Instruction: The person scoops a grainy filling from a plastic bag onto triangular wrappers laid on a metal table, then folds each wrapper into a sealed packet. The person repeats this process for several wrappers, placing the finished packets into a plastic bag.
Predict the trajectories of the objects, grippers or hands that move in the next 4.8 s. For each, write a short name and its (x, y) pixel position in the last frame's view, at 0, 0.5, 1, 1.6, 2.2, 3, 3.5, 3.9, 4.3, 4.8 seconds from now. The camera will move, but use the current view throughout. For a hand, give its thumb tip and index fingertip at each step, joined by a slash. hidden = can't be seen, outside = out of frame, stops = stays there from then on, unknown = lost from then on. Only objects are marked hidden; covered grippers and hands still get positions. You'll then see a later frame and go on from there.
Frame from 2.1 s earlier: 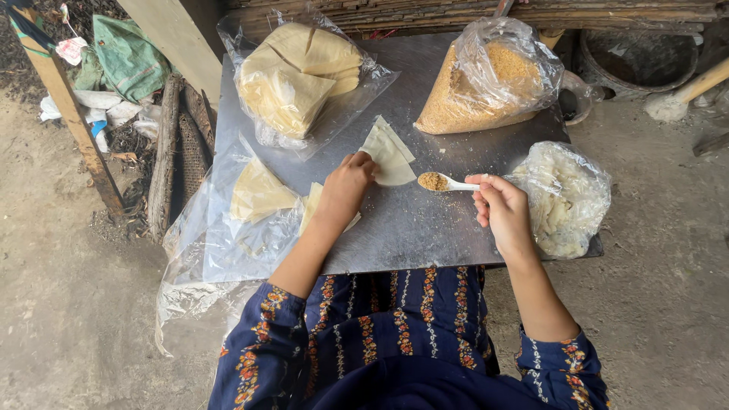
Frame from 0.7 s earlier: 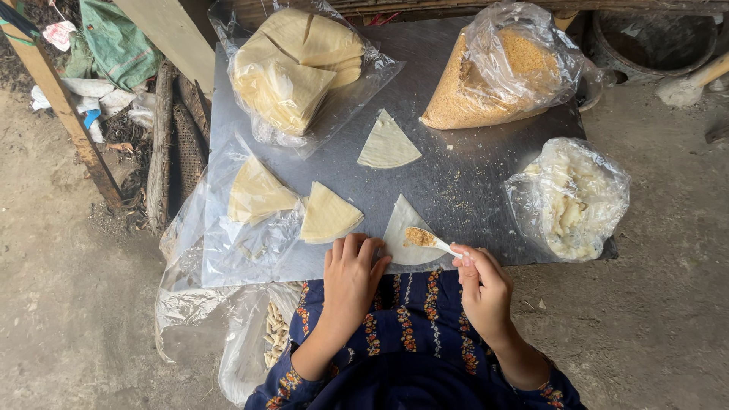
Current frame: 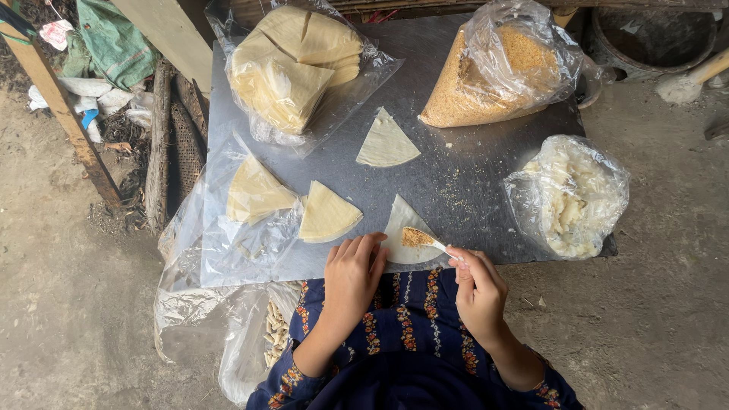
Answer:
white plastic spoon: (431, 241) (442, 237) (467, 230) stops
pale triangular wrapper: (407, 235) (410, 234) (414, 233) (409, 230) (400, 233) (392, 238) stops
left hand: (385, 250)/(382, 237) (396, 251)/(394, 236) (407, 257)/(412, 243) (399, 266)/(405, 244) (398, 261)/(397, 254) (393, 264)/(392, 251) (388, 263)/(390, 251) (386, 259)/(389, 246) (381, 260)/(386, 247) (386, 253)/(385, 240)
right hand: (461, 259)/(452, 248) (475, 256)/(464, 244) (483, 252)/(492, 239) (422, 270)/(424, 247) (405, 278)/(409, 251) (396, 250)/(402, 240) (397, 256)/(401, 249) (394, 260)/(398, 248) (393, 256)/(393, 243) (391, 251)/(391, 237)

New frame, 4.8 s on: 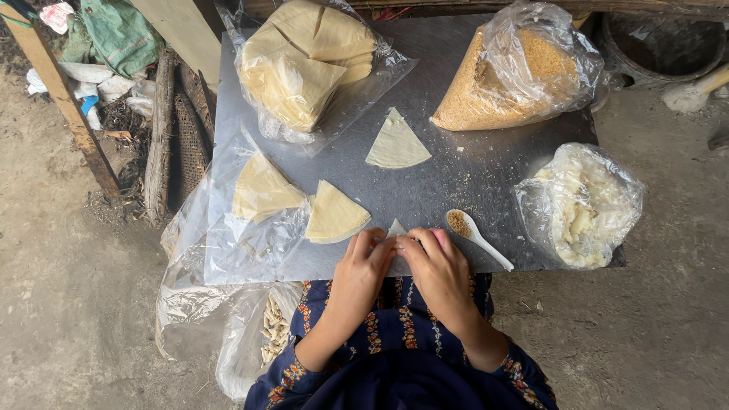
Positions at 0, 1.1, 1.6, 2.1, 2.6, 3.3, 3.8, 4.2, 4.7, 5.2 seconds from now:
white plastic spoon: (475, 236) (475, 236) (475, 236) (471, 239) (469, 249) (471, 215) (431, 152) (413, 147) (403, 146) (404, 146)
pale triangular wrapper: (396, 236) (395, 233) (395, 226) (392, 230) (292, 331) hidden hidden hidden hidden hidden
left hand: (394, 253)/(394, 239) (392, 247)/(393, 227) (394, 247)/(392, 222) (382, 242)/(378, 225) (283, 336)/(286, 331) (294, 317)/(291, 324) (372, 198)/(379, 185) (361, 161)/(364, 156) (370, 153)/(364, 151) (370, 156)/(364, 152)
right hand: (399, 251)/(400, 237) (399, 243)/(400, 226) (402, 230)/(399, 214) (478, 255)/(492, 235) (494, 262)/(499, 265) (508, 214)/(503, 219) (460, 145)/(460, 149) (436, 146)/(436, 143) (422, 160)/(421, 153) (421, 163)/(420, 154)

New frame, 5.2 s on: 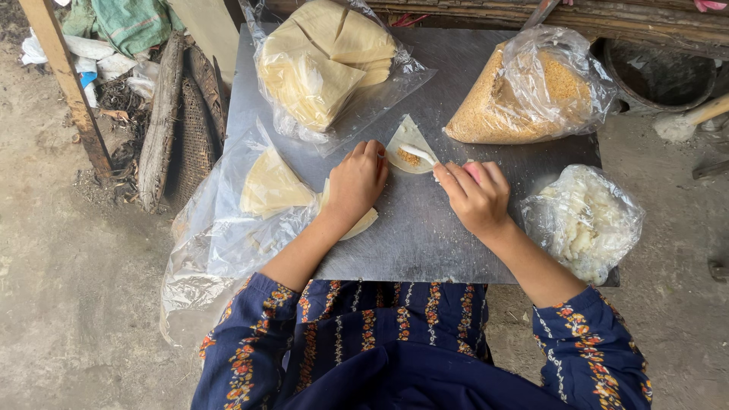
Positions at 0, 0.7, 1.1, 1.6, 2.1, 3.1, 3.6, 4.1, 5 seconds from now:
white plastic spoon: (423, 155) (451, 148) stops
pale triangular wrapper: (409, 149) (412, 149) (412, 148) (411, 147) (408, 143) (409, 142) (408, 142) (409, 164) (406, 162)
left hand: (383, 160)/(377, 155) (391, 171)/(400, 154) (393, 176)/(405, 156) (395, 177)/(404, 159) (394, 176)/(402, 160) (396, 169)/(400, 160) (399, 161)/(398, 156) (400, 175)/(399, 171) (403, 183)/(401, 175)
right hand: (436, 172)/(437, 163) (470, 158)/(483, 146) (432, 176)/(433, 162) (430, 166)/(431, 163) (417, 179)/(412, 155) (419, 181)/(415, 164) (411, 168)/(415, 162) (416, 178)/(418, 175) (408, 185)/(414, 171)

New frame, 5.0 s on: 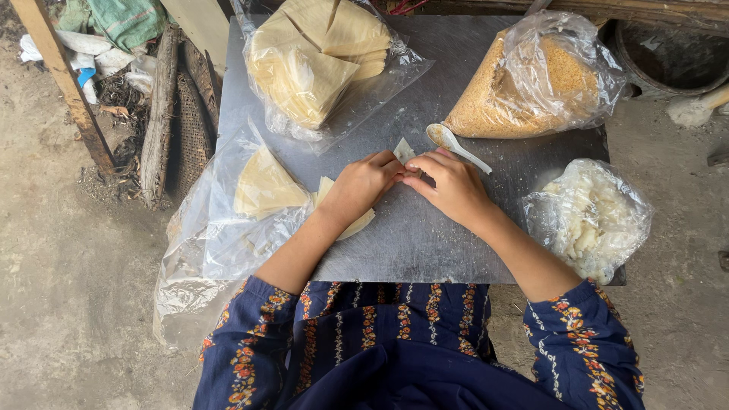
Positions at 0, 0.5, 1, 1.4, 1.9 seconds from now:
left hand: (402, 180)/(400, 172) (397, 177)/(397, 166) (392, 174)/(398, 160) (389, 172)/(398, 155) (394, 170)/(397, 148)
right hand: (407, 182)/(413, 168) (411, 170)/(412, 160) (408, 174)/(409, 156) (413, 169)/(410, 151) (407, 166)/(408, 147)

